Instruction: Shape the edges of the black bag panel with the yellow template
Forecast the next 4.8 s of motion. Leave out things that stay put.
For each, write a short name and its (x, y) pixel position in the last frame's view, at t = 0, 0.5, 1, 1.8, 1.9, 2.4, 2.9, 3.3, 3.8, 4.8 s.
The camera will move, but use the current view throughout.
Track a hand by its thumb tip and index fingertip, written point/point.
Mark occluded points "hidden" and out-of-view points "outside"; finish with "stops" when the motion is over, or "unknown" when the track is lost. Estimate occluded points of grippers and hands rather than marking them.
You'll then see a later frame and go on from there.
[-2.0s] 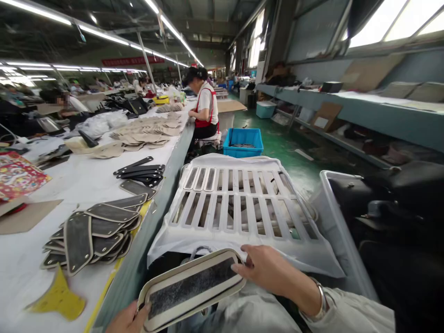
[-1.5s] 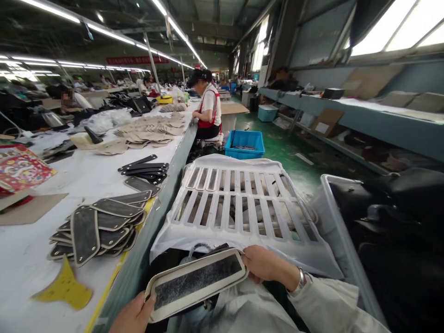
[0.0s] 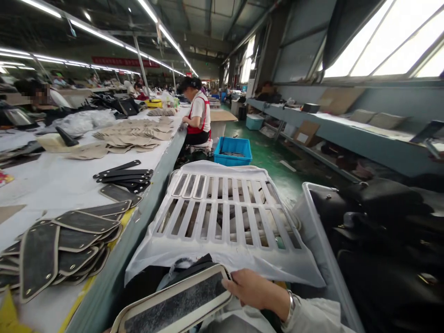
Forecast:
black bag with cream-edged base panel: (173, 306) (175, 306) (173, 306) (179, 304) (178, 305) (180, 299) (182, 301) (184, 296) (183, 295) (186, 297)
right hand: (227, 283)/(239, 295) (227, 273)/(232, 294) (231, 278)/(235, 290) (232, 279)/(230, 285) (231, 279)/(229, 284) (228, 273)/(226, 279) (230, 275)/(227, 281) (228, 272)/(228, 279) (225, 269)/(226, 278) (229, 272)/(228, 281)

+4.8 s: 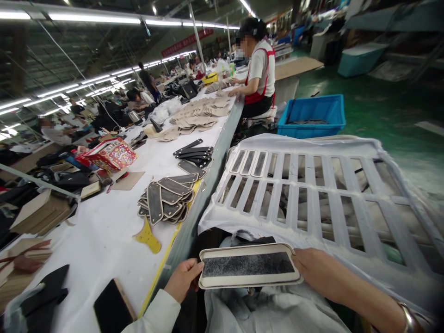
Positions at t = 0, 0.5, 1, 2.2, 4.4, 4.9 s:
right hand: (298, 262)/(296, 270) (304, 266)/(306, 278) (309, 285)/(300, 272) (295, 266)/(301, 279) unknown

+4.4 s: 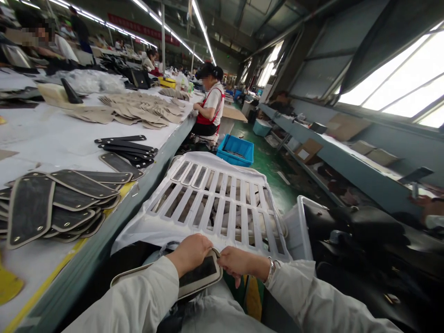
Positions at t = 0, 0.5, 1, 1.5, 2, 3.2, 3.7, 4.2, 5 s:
left hand: (210, 248)/(208, 254) (207, 251)/(208, 255) (205, 251)/(208, 259) (205, 251)/(207, 260) (206, 250)/(210, 257) (213, 270)/(215, 266) (214, 282)/(217, 276) (215, 279)/(216, 276) (216, 283)/(215, 278)

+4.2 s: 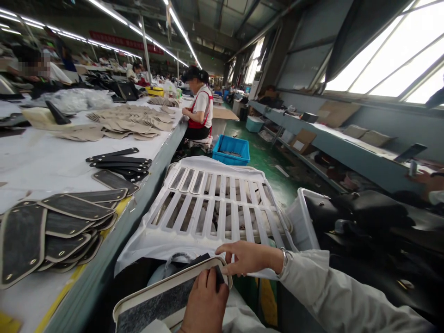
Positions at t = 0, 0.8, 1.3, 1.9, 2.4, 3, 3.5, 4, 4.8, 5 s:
left hand: (222, 290)/(223, 285) (223, 293)/(222, 288) (221, 293)/(222, 289) (223, 289)/(224, 286) (223, 290)/(222, 285) (220, 286)/(219, 286) (217, 286)/(218, 286) (109, 304)/(109, 303) (124, 311)/(116, 326) (124, 306)/(115, 325)
right hand: (223, 271)/(215, 257) (225, 262)/(226, 261) unknown

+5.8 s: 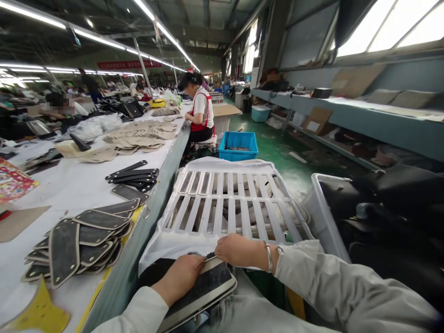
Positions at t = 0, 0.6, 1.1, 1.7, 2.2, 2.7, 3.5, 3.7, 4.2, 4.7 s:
left hand: (205, 262)/(211, 270) (207, 265)/(212, 271) (208, 270)/(212, 265) (203, 275)/(212, 259) (180, 285)/(196, 267) (159, 297)/(179, 275) (137, 309)/(147, 287) (139, 306)/(148, 285) (183, 315)/(187, 287) (210, 299)/(217, 298)
right hand: (220, 257)/(222, 259) (219, 260)/(225, 263) (226, 262)/(226, 263) (216, 266)/(220, 264) (206, 269)/(202, 268) (186, 277)/(184, 280) (142, 300)/(146, 300) (163, 290)/(156, 286) (217, 260)/(207, 250) (233, 295)/(227, 294)

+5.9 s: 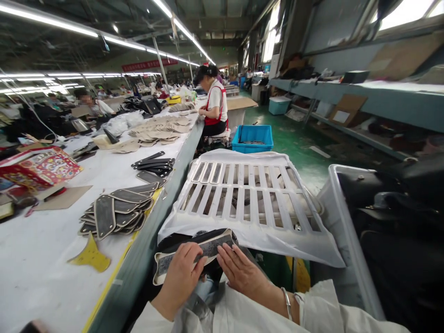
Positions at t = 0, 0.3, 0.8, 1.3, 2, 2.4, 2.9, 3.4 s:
black bag with cream-edged base panel: (196, 255) (194, 254) (196, 251) (196, 250) (193, 248) (191, 248) (199, 247) (188, 254)
left hand: (206, 255)/(205, 256) (199, 259)/(200, 266) (186, 265)/(187, 258) (175, 266)/(176, 271) (161, 270)/(162, 276) (151, 274)/(149, 263) (162, 267)/(158, 255) (158, 284)/(151, 263)
right hand: (226, 273)/(218, 257) (220, 271)/(213, 254) (202, 268)/(198, 249) (185, 291)/(182, 252) (167, 284)/(166, 251) (147, 288)/(146, 255) (195, 271)/(190, 238) (149, 299)/(141, 262)

